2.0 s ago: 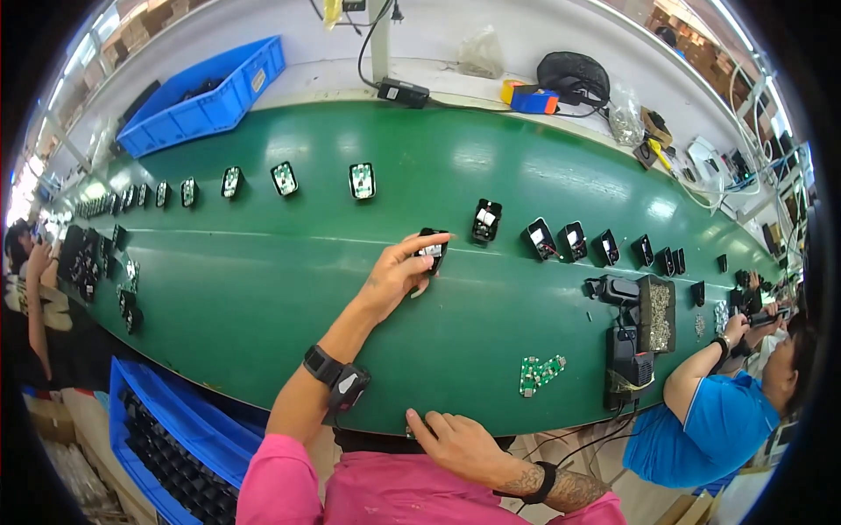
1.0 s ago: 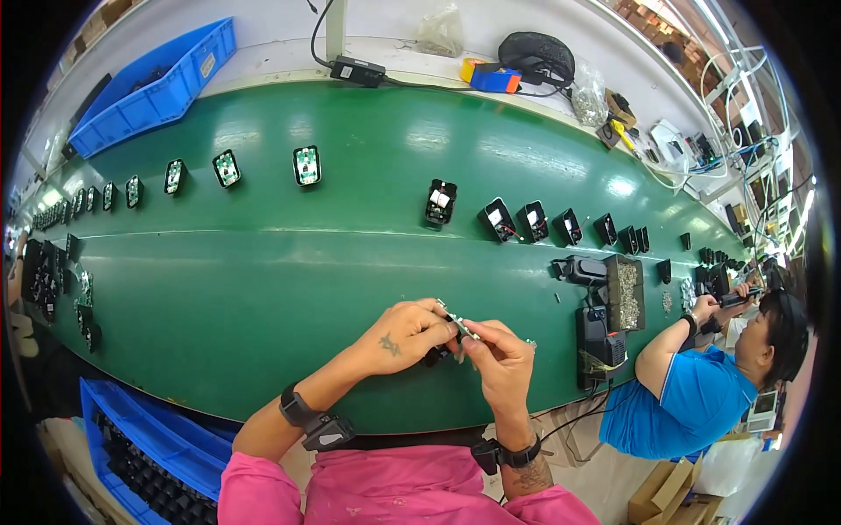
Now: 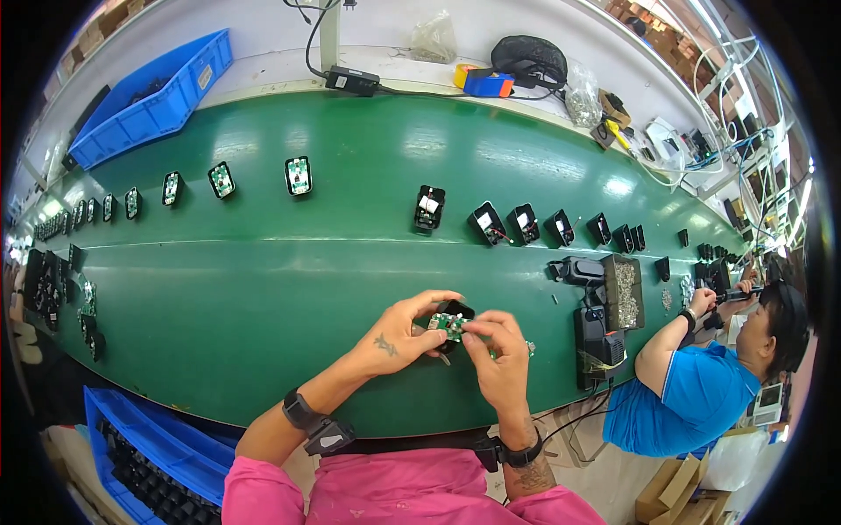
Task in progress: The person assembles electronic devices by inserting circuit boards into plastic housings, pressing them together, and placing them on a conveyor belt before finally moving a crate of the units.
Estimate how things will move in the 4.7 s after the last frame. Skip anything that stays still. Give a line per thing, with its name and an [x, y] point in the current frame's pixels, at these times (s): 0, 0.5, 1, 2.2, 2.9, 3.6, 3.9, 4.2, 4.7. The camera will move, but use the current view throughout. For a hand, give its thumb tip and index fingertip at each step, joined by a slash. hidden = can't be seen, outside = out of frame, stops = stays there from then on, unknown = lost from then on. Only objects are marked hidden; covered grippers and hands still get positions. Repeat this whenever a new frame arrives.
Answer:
black plastic housing: [453, 319] [454, 321] [452, 311] [415, 291] [417, 301] [432, 304] [428, 296] stops
green circuit board: [448, 325] [449, 329] [453, 321] [415, 301] [412, 313] [432, 303] [428, 296] stops
left hand: [447, 340]/[458, 298] [448, 336]/[462, 305] [443, 329]/[457, 294] [413, 313]/[416, 272] [406, 311]/[419, 282] [423, 302]/[428, 280] [420, 292]/[422, 269] stops
right hand: [473, 332]/[468, 321] [459, 332]/[449, 329] [464, 332]/[464, 330] [432, 300]/[440, 300] [420, 320]/[426, 333] [442, 308]/[450, 304] [434, 302]/[443, 284] [438, 300]/[438, 289] [438, 302]/[436, 266]

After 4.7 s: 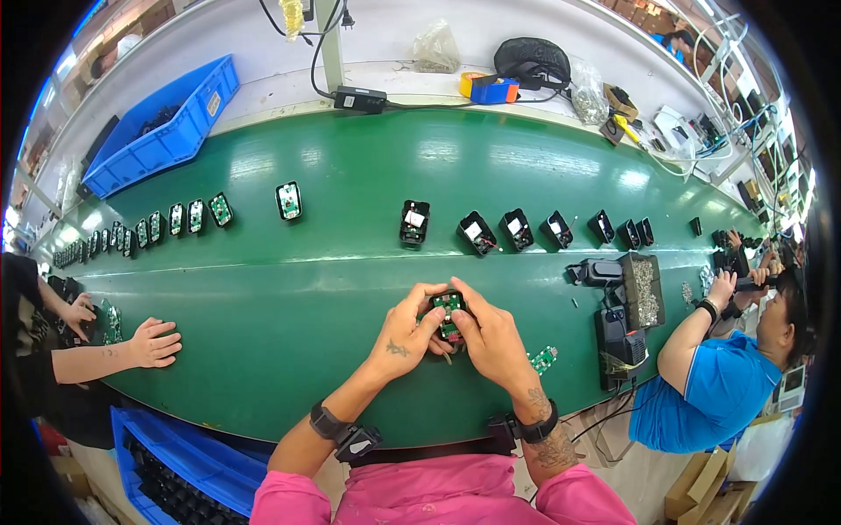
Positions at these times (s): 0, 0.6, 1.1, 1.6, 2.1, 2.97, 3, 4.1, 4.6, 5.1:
black plastic housing: [448, 314] [439, 308] [436, 306] [346, 208] [320, 203] stops
green circuit board: [448, 312] [439, 309] [436, 305] [346, 208] [320, 202] stops
black plastic housing: [414, 223] [414, 223] [414, 223] [414, 223] [414, 223] [421, 304] [424, 304] [422, 298] [430, 301] [434, 308]
green circuit board: [532, 364] [532, 364] [532, 364] [532, 364] [532, 364] [475, 418] [474, 415] [432, 310] [427, 309] [433, 317]
left hand: [440, 308]/[445, 288] [435, 301]/[433, 282] [431, 302]/[432, 281] [341, 202]/[341, 186] [396, 246]/[394, 187] [416, 330]/[406, 277] [417, 331]/[405, 276] [428, 333]/[417, 276] [422, 320]/[422, 279] [430, 328]/[432, 286]
right hand: [461, 314]/[457, 280] [451, 300]/[446, 273] [444, 302]/[442, 272] [421, 326]/[425, 303] [490, 397]/[506, 372] [469, 422]/[479, 401] [471, 418]/[480, 397] [444, 306]/[452, 304] [447, 308]/[444, 303] [444, 315]/[437, 310]

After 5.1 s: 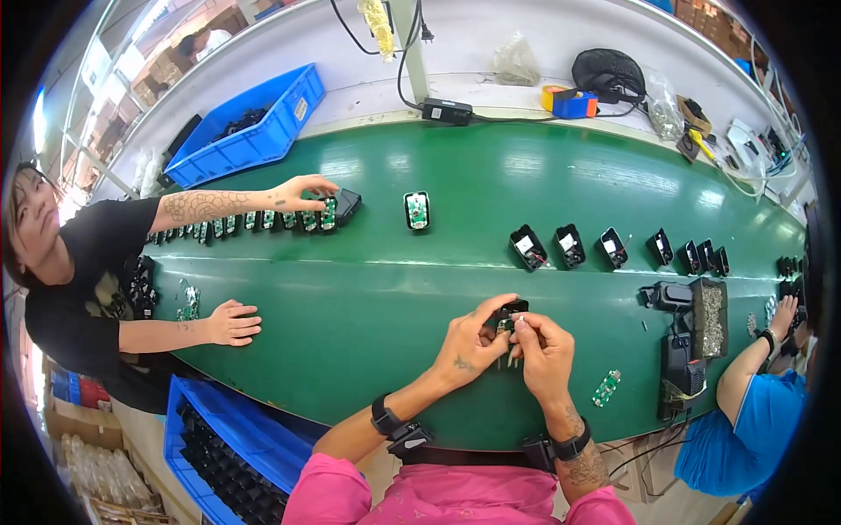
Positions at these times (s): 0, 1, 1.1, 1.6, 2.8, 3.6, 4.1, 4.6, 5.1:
black plastic housing: [511, 315] [510, 316] [510, 316] [492, 316] [485, 329] [508, 328] [504, 329] [447, 228] [444, 223]
green circuit board: [509, 324] [509, 331] [509, 331] [499, 328] [483, 341] [507, 330] [503, 330] [447, 226] [444, 222]
left hand: [505, 335]/[511, 295] [494, 338]/[510, 301] [493, 337]/[510, 302] [494, 336]/[507, 299] [487, 334]/[503, 303] [499, 324]/[501, 304] [496, 324]/[502, 304] [429, 221]/[430, 205] [500, 268]/[473, 220]
right hand: [520, 324]/[514, 318] [515, 341]/[520, 343] [515, 341]/[520, 343] [513, 332]/[518, 337] [499, 335]/[504, 354] [510, 329]/[514, 307] [509, 325]/[510, 297] [566, 354]/[568, 340] [599, 403]/[619, 372]

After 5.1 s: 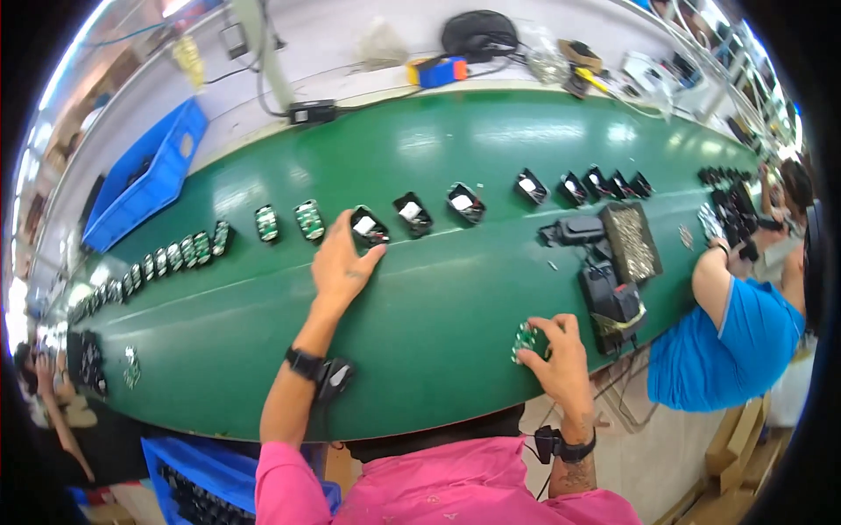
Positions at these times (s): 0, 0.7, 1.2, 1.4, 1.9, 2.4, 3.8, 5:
black plastic housing: [369, 227] [424, 313] [429, 316] [432, 311] [430, 313] [431, 319] [442, 315] [433, 302]
green circuit board: [527, 343] [451, 338] [430, 334] [436, 326] [416, 326] [418, 329] [454, 329] [431, 319]
left hand: [385, 250]/[348, 212] [424, 337]/[422, 292] [430, 349]/[429, 293] [432, 349]/[430, 292] [415, 336]/[419, 297] [420, 338]/[425, 302] [441, 342]/[448, 297] [433, 333]/[427, 286]
right hand: [528, 355]/[539, 320] [468, 337]/[460, 326] [449, 329]/[442, 319] [447, 322]/[445, 311] [429, 345]/[422, 330] [429, 356]/[420, 347] [462, 336]/[465, 337] [445, 315]/[451, 311]

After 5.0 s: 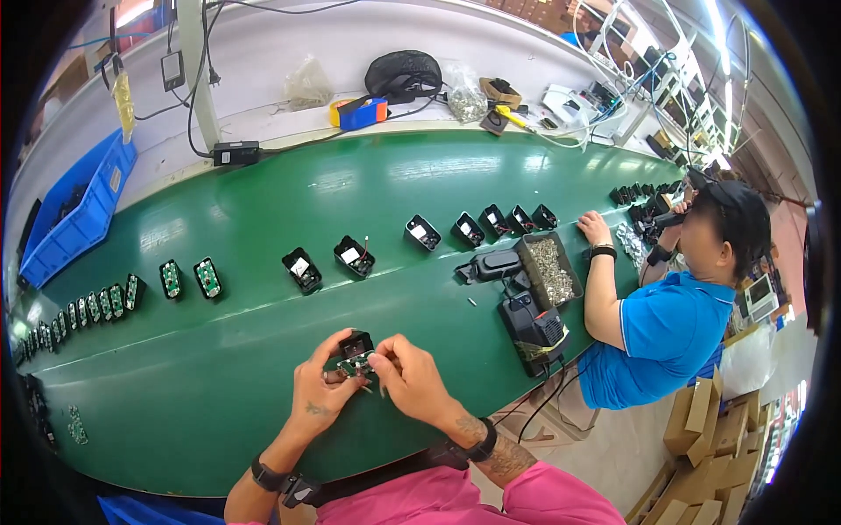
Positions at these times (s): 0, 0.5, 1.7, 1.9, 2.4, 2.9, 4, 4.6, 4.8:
black plastic housing: [356, 350] [362, 358] [343, 345] [348, 346] [341, 343] [345, 343] [251, 255] [241, 261] [241, 261]
green circuit board: [356, 365] [367, 372] [343, 347] [348, 347] [341, 344] [345, 345] [251, 254] [241, 260] [241, 260]
left hand: [360, 379]/[348, 333] [356, 377]/[355, 340] [337, 350]/[331, 327] [340, 349]/[336, 328] [335, 344]/[333, 327] [338, 343]/[338, 325] [240, 247]/[242, 239] [250, 360]/[248, 345] [297, 512]/[294, 506]
right hand: [370, 361]/[374, 356] [363, 357]/[371, 372] [358, 353]/[372, 357] [359, 350]/[359, 330] [352, 345]/[341, 313] [356, 345]/[345, 315] [345, 353]/[340, 338] [336, 409]/[323, 389] [327, 485]/[299, 470]

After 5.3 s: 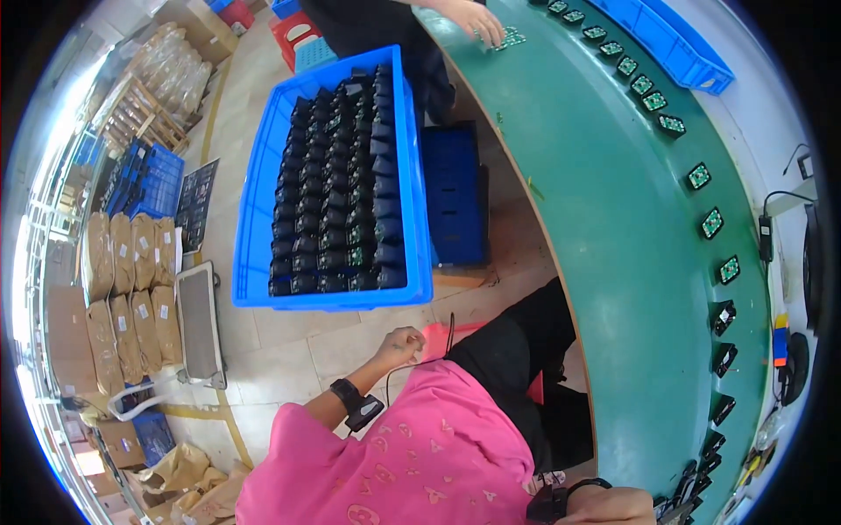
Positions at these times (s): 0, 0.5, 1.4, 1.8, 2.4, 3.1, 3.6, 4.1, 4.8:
blue crate of assembled units: [334, 188] [334, 188] [334, 188] [331, 205] [345, 198] [344, 181] stops
left hand: [418, 338]/[423, 339] [332, 303]/[355, 295] [392, 303]/[408, 291] [320, 296]/[345, 284] [339, 287]/[361, 279] [373, 332]/[377, 329] [418, 337]/[409, 340] [416, 331]/[409, 328] [425, 337]/[415, 336]
right hand: outside [592, 364]/[599, 355] [601, 298]/[601, 255] [606, 302]/[611, 249] [590, 303]/[596, 247] [564, 327]/[563, 281] [538, 323]/[548, 289] stops

